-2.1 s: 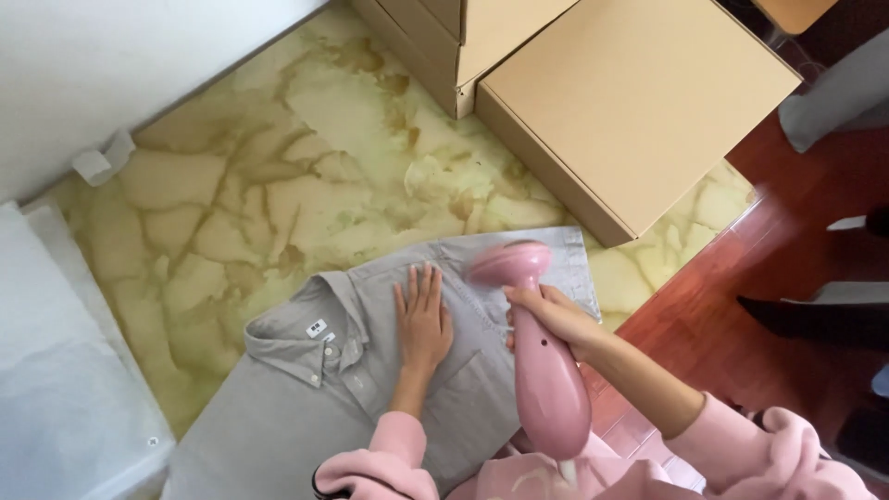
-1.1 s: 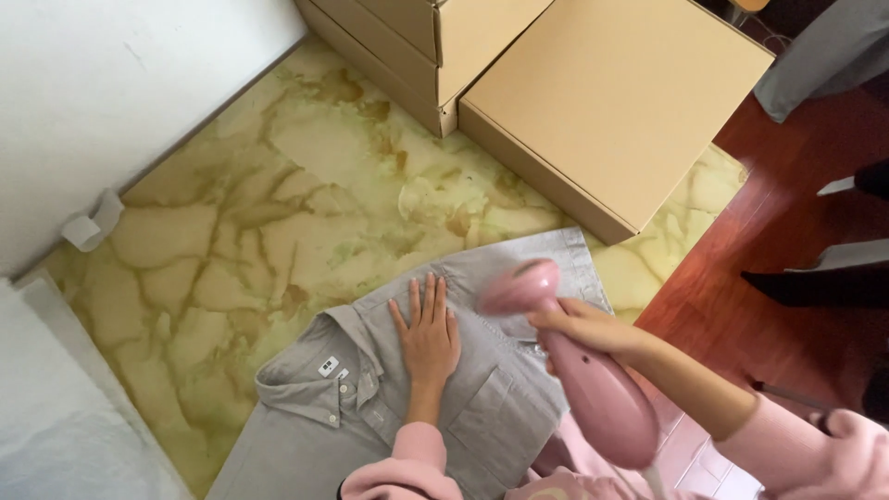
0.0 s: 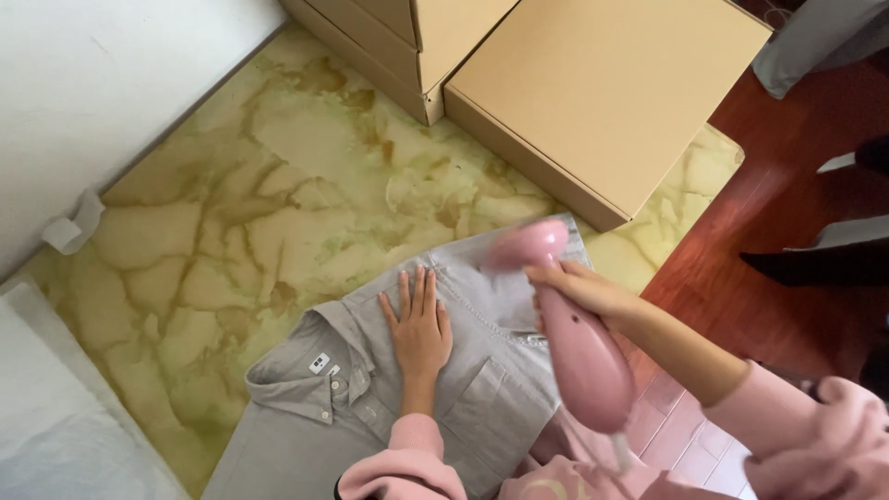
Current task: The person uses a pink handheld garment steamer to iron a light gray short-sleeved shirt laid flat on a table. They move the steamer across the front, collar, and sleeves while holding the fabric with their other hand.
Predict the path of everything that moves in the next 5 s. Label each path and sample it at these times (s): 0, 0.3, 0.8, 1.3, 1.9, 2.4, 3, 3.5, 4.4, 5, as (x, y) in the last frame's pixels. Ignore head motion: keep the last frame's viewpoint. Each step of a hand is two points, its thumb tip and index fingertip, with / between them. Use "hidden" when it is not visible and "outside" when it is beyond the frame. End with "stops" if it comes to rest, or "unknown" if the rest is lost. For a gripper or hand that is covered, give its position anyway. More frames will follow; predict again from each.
pink handheld garment steamer: (572, 324) (580, 306) (620, 346) (601, 305) (612, 335) (557, 332) (544, 333) (538, 366) (512, 362) (520, 288)
left hand: (439, 303)/(432, 271) (439, 303)/(433, 271) (439, 303)/(432, 271) (440, 304)/(432, 272) (440, 303)/(433, 271) (440, 303)/(433, 271) (443, 303)/(435, 272) (435, 316)/(431, 284) (433, 331)/(426, 295) (434, 330)/(429, 296)
right hand: (522, 271)/(534, 275) (527, 255)/(536, 259) (570, 292)/(575, 303) (553, 253)/(561, 259) (571, 277)/(577, 286) (547, 262)/(547, 284) (564, 270)/(544, 302) (549, 292)/(533, 326) (516, 291)/(510, 323) (547, 228)/(533, 255)

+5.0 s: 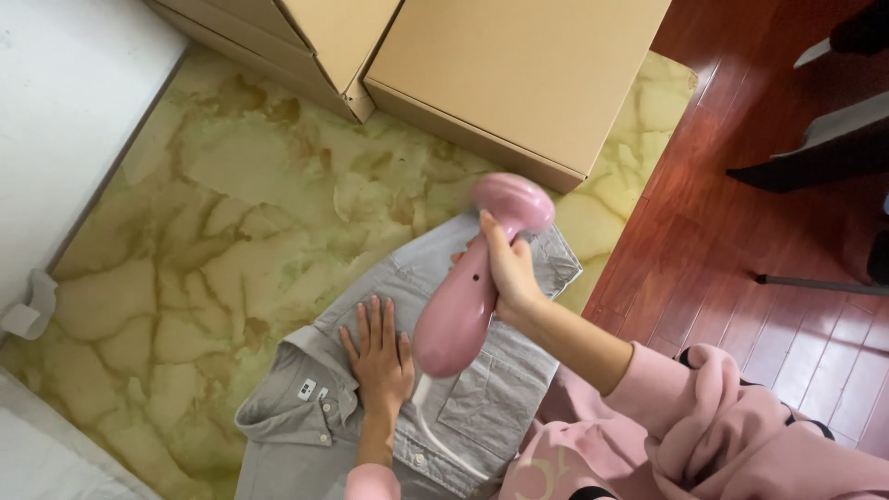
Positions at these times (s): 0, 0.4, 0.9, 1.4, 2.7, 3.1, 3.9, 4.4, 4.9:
pink handheld garment steamer: (471, 278) (455, 330) (440, 292) (473, 372) (498, 282) (489, 364) (509, 362) (536, 317) (489, 366)
right hand: (483, 211)/(479, 239) (439, 258)/(444, 280) (416, 229)/(426, 248) (436, 308)/(446, 327) (507, 215)/(507, 239) (483, 289)/(481, 314) (500, 285)/(493, 324) (543, 248)/(538, 275) (456, 294)/(462, 319)

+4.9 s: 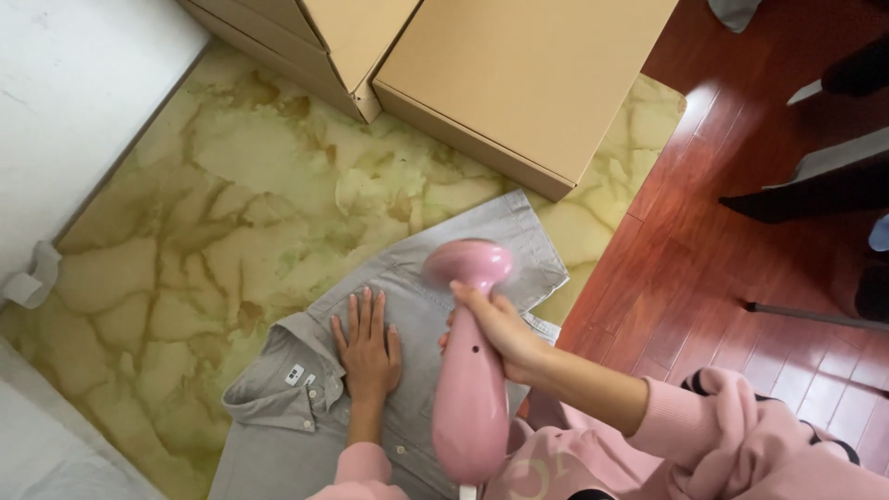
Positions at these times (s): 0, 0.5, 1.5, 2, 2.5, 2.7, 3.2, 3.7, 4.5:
pink handheld garment steamer: (472, 354) (442, 292) (495, 306) (467, 391) (407, 322) (455, 313) (510, 340) (442, 278) (614, 447)
left hand: (391, 327)/(381, 295) (392, 326)/(382, 294) (388, 327)/(374, 295) (375, 381)/(347, 352) (408, 363)/(379, 337) (409, 358)/(381, 332) (390, 308)/(374, 279) (383, 315)/(364, 288) (451, 397)/(438, 359)
right hand: (445, 282)/(450, 309) (407, 232)/(421, 247) (452, 246)/(466, 258) (401, 364)/(417, 359) (340, 296)/(366, 290) (378, 291)/(404, 282) (446, 311)/(464, 320) (377, 250)/(405, 238) (548, 429)/(559, 429)

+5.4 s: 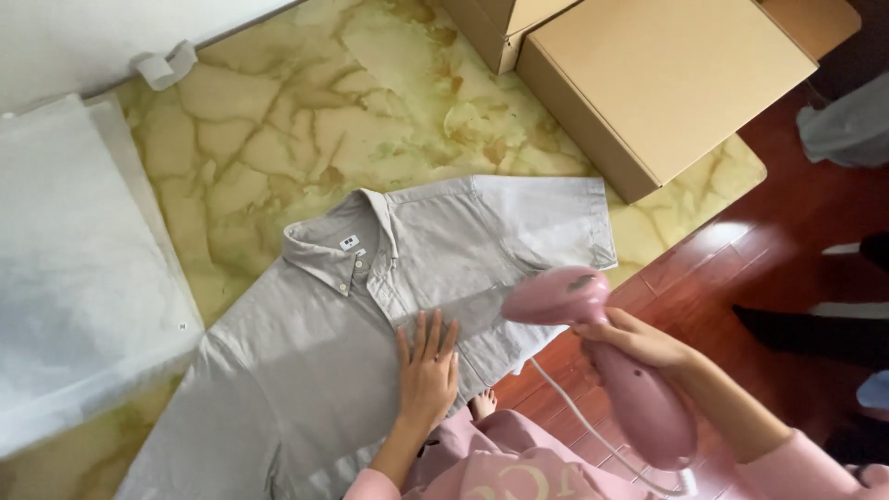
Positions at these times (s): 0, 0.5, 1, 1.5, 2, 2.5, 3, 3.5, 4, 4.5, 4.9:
pink handheld garment steamer: (628, 371) (672, 424) (576, 411) (641, 402) (527, 307) (479, 265) (573, 336) (540, 395) (417, 415) outside outside
left hand: (455, 356)/(456, 322) (452, 367)/(443, 333) (415, 401)/(397, 370) (439, 388)/(428, 357) (461, 389)/(468, 358) (456, 385)/(455, 347) (397, 372)/(371, 348) (506, 429)/(445, 381) (482, 489)/(382, 445) outside outside
right hand: (575, 326)/(586, 344) (611, 366)/(622, 383) (509, 407)/(513, 390) (573, 388)/(579, 378) (476, 267)/(488, 285) (435, 214)/(449, 233) (529, 284)/(534, 286) (510, 359)/(537, 310) (429, 431)/(410, 378) (378, 395)/(360, 369) (406, 347)/(387, 317)

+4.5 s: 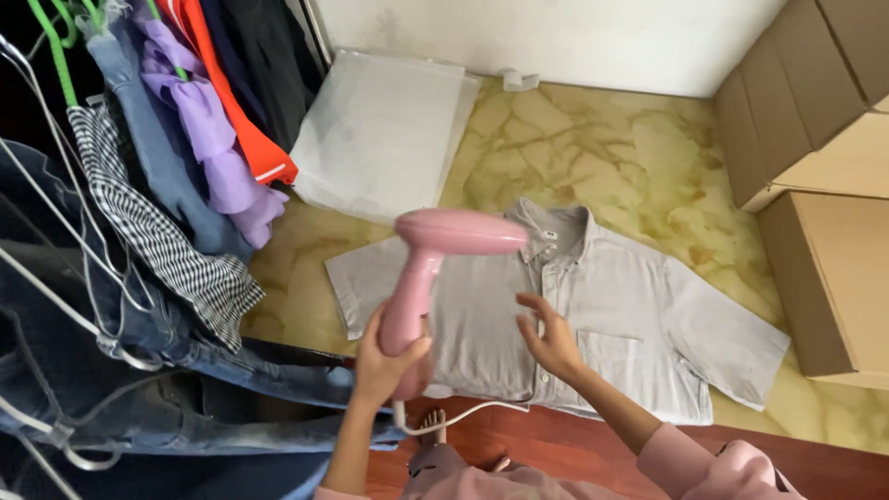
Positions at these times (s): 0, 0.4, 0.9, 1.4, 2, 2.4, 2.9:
pink handheld garment steamer: (414, 294) (316, 273) (285, 265) stops
left hand: (431, 342)/(390, 300) (332, 305)/(312, 294) (300, 292)/(278, 284) (300, 288)/(280, 270) (276, 286)/(266, 278) (398, 308)/(392, 284) (447, 330)/(446, 304)
right hand: (519, 318)/(520, 295) (542, 321)/(546, 291) (541, 317)/(545, 288) (541, 316)/(544, 288) (537, 321)/(540, 292) (583, 346)/(587, 323) (644, 361)/(644, 339)

